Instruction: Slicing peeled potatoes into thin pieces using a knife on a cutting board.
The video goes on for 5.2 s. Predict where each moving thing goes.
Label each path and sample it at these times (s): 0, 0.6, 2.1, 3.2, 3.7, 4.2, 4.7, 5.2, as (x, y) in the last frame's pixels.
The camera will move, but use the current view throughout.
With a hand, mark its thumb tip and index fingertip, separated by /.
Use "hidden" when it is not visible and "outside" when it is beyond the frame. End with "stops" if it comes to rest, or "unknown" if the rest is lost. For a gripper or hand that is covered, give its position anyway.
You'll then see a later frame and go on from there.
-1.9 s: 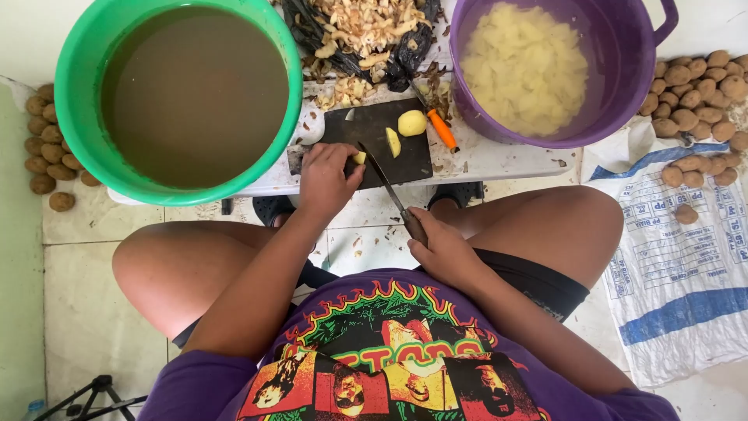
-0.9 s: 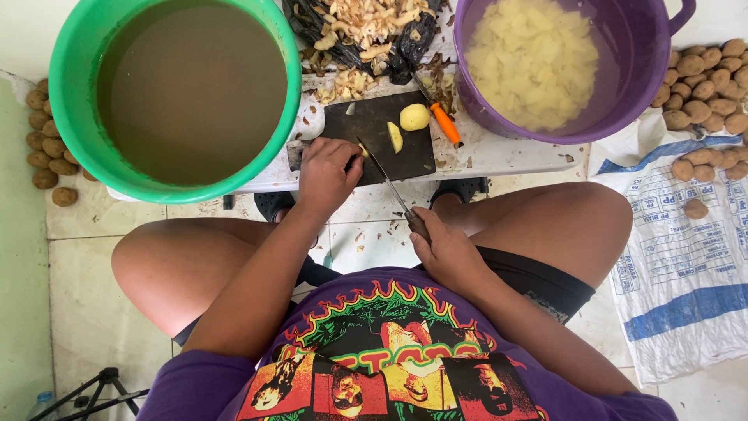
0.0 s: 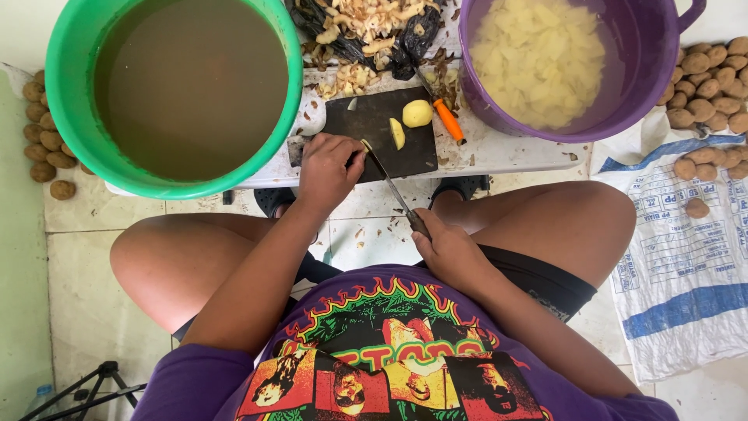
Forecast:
right hand: (416, 233)/(416, 214) (420, 238)/(423, 218) (419, 241)/(420, 218) (417, 238)/(420, 217) (424, 247)/(426, 227) (421, 245)/(421, 223) (420, 243)/(421, 223) (412, 234)/(415, 215)

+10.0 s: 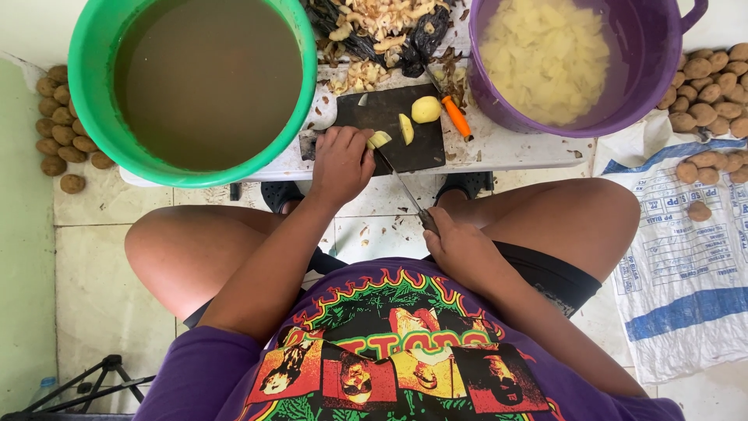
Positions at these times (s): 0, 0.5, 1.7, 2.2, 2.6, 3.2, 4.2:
left hand: (370, 150)/(371, 134) (369, 150)/(366, 147) (369, 150)/(364, 148) (369, 150)/(364, 148) (368, 150)/(365, 148) (371, 151)/(368, 139) (370, 152)/(364, 148)

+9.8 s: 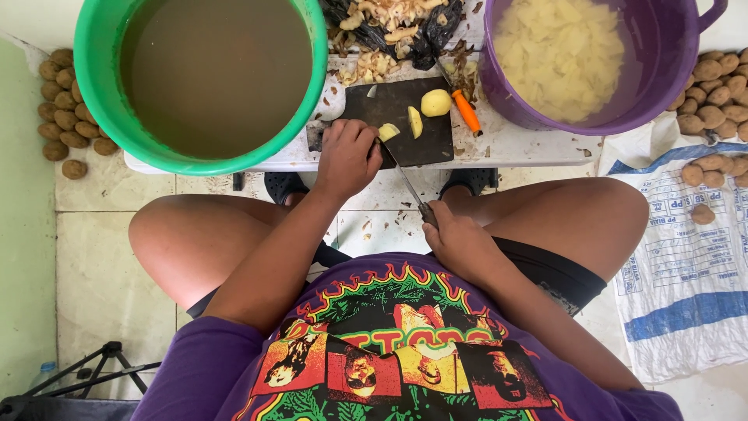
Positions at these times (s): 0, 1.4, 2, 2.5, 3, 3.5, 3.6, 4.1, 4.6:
dark-handled kitchen knife: (411, 187) (414, 190) (410, 187) (434, 192) (431, 187) (427, 185) stops
right hand: (425, 226)/(429, 210) (430, 230)/(435, 217) (426, 227)/(431, 209) (451, 227)/(451, 212) (445, 216)/(439, 202) (446, 215)/(439, 201) (446, 215)/(439, 201) stops

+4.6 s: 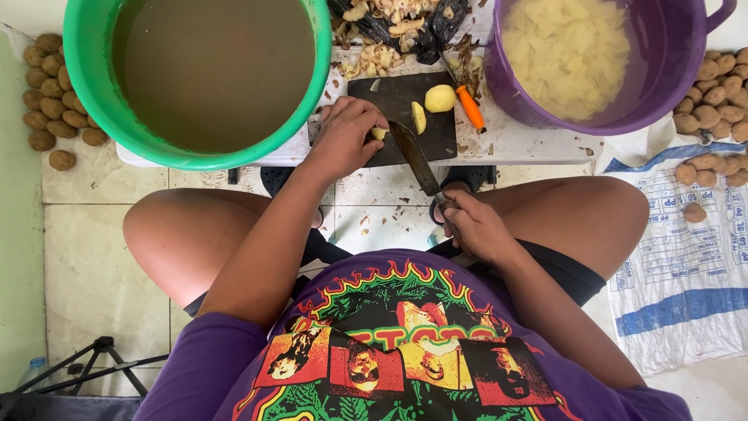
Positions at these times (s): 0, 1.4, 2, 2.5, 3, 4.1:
left hand: (380, 145)/(382, 129) (382, 140)/(381, 120) (374, 143)/(375, 125) (377, 147)/(377, 131) (377, 148)/(378, 133) (434, 112)/(434, 62)

